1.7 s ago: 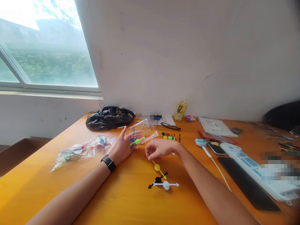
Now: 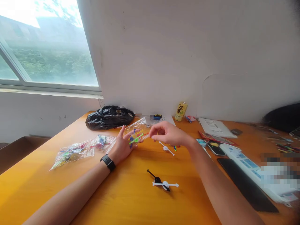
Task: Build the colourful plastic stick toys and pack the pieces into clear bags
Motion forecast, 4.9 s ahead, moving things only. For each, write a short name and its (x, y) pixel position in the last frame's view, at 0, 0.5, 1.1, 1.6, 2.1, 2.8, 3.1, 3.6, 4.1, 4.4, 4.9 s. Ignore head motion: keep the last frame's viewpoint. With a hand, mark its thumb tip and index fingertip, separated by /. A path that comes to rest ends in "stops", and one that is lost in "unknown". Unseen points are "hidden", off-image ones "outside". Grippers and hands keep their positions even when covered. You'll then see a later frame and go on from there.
clear plastic bag: (139, 133) (140, 133) (140, 133) (141, 133) (140, 136) (140, 133) (140, 133) (141, 133) (141, 135) (141, 135) (149, 147)
black arrow spinner toy: (157, 181) (154, 176) (156, 124) (158, 125) (141, 133) hidden hidden hidden hidden hidden hidden
white arrow spinner toy: (165, 185) (165, 185) (165, 185) (165, 185) (165, 185) (165, 183) (165, 183) (160, 119) (145, 129) (140, 131) (148, 146)
left hand: (127, 126)/(139, 129) (127, 126)/(139, 130) (127, 126)/(139, 130) (127, 126)/(140, 130) (130, 127)/(141, 132) (126, 126)/(140, 129) (126, 126)/(140, 130) (127, 126)/(140, 130) (129, 127)/(142, 131) (131, 127)/(142, 129) (137, 132)/(151, 140)
right hand: (152, 138)/(150, 139) (144, 169)/(145, 167) (166, 121)/(166, 121) (167, 120)/(167, 121) (147, 133)/(145, 135) (160, 188)/(155, 181) (161, 190)/(156, 185) (167, 116)/(169, 116) (150, 125)/(150, 125) (148, 124)/(149, 123) (153, 133)/(148, 126)

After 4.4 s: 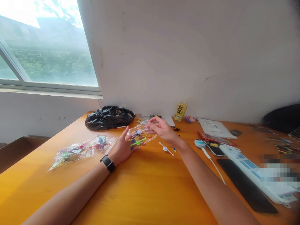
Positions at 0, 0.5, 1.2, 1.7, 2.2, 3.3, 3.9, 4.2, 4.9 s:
clear plastic bag: (141, 136) (148, 148) (152, 161) (146, 176) (148, 168) (151, 168) (151, 167) (151, 166) (152, 163)
yellow arrow spinner toy: hidden hidden (153, 165) (147, 178) (150, 172) (153, 170) (153, 169) (153, 168) (154, 166)
white arrow spinner toy: (139, 132) (147, 147) (147, 160) (141, 173) (142, 168) (145, 168) (145, 166) (146, 166) (146, 163)
left hand: (130, 127)/(142, 130) (137, 133)/(150, 141) (155, 148)/(155, 156) (151, 148)/(150, 146) (151, 146)/(150, 146) (150, 146)/(150, 147) (149, 142)/(150, 146) (151, 147)/(150, 143) (148, 144)/(150, 146)
right hand: (148, 125)/(149, 124) (152, 134)/(147, 127) (157, 142)/(155, 136) (153, 156)/(154, 145) (158, 150)/(159, 147) (159, 148)/(158, 146) (163, 146)/(158, 148) (158, 147)/(157, 145) (162, 146)/(158, 145)

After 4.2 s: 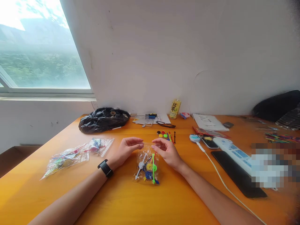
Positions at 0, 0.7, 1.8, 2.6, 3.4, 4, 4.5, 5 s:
clear plastic bag: (147, 164) (148, 161) (148, 161) (150, 171) (147, 163) (146, 160) (148, 168) (148, 167)
yellow arrow spinner toy: (149, 166) (150, 164) (149, 163) (153, 169) (149, 163) (147, 160) (148, 166) (148, 165)
white arrow spinner toy: (141, 165) (141, 162) (141, 161) (144, 168) (141, 162) (140, 159) (141, 166) (141, 166)
left hand: (146, 145)/(145, 142) (143, 143)/(145, 144) (144, 145)/(145, 145) (151, 151)/(149, 156) (146, 147)/(145, 149) (146, 146)/(145, 147) (150, 151)/(149, 157) (149, 150)/(146, 157)
right hand: (153, 145)/(153, 143) (157, 143)/(154, 143) (156, 145)/(154, 143) (149, 153)/(151, 159) (153, 147)/(154, 150) (154, 149)/(151, 146) (149, 150)/(150, 153) (150, 151)/(151, 151)

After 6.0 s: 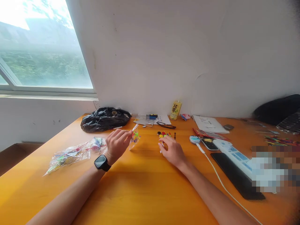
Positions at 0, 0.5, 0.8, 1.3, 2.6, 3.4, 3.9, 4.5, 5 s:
clear plastic bag: (133, 137) (121, 139) stops
white arrow spinner toy: hidden hidden (153, 147) (149, 150) (148, 153) stops
blue plastic disc: (168, 141) (168, 141) (168, 141) (168, 141) (167, 141) (158, 149) stops
left hand: (130, 134)/(131, 136) (136, 144)/(136, 148) (132, 142)/(135, 145) (149, 157)/(153, 150) (145, 149)/(148, 138) (150, 163)/(153, 145) (149, 161)/(152, 146) (149, 161)/(153, 150) (149, 162)/(153, 151)
right hand: (161, 143)/(159, 143) (156, 149)/(153, 150) (154, 149)/(152, 150) (153, 152)/(150, 150) (169, 139)/(169, 143) (171, 141)/(170, 142) (167, 137)/(167, 139) (163, 142)/(163, 143) (162, 144)/(162, 145)

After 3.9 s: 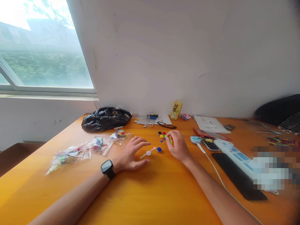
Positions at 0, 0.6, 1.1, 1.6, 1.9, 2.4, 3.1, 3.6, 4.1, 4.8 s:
white arrow spinner toy: (149, 153) (148, 153) (148, 153) (148, 153) (148, 153) (147, 146) (145, 143) stops
blue plastic disc: (159, 149) (159, 149) (159, 149) (159, 149) (159, 149) hidden hidden (163, 149) (155, 152) (154, 155)
blue plastic arrow stick: (164, 139) (161, 141) (161, 143) (160, 146) (159, 146) (157, 147) (158, 148) (159, 148) (153, 152) (154, 155)
left hand: (150, 161)/(153, 146) (149, 161)/(154, 150) (149, 162)/(153, 151) (149, 161)/(154, 152) (150, 162)/(153, 153) (149, 160)/(151, 149) (148, 153)/(147, 148) (143, 146)/(146, 145) (143, 144)/(146, 144) (144, 145)/(147, 143)
right hand: (168, 137)/(168, 139) (164, 142)/(163, 143) (162, 144)/(162, 145) (160, 147)/(160, 149) (159, 147)/(160, 150) (159, 148)/(159, 151) (160, 150)/(160, 153) (157, 149)/(156, 148) (152, 152)/(150, 148) (174, 130)/(173, 134)

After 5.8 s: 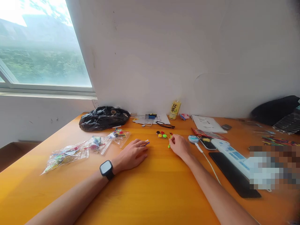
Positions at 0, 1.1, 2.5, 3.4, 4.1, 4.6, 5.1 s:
blue plastic arrow stick: (147, 144) hidden (141, 138) (138, 140) stops
yellow plastic arrow stick: (169, 139) (161, 135) (162, 134) (160, 136) stops
left hand: (147, 155)/(153, 151) (145, 154)/(147, 140) (144, 152)/(148, 141) (151, 164)/(153, 149) (151, 164)/(152, 144) stops
right hand: (171, 140)/(172, 142) (165, 134)/(167, 138) (164, 136)/(165, 137) (163, 137)/(164, 138) (164, 136)/(165, 136) (163, 136)/(164, 137) (163, 138)/(165, 139)

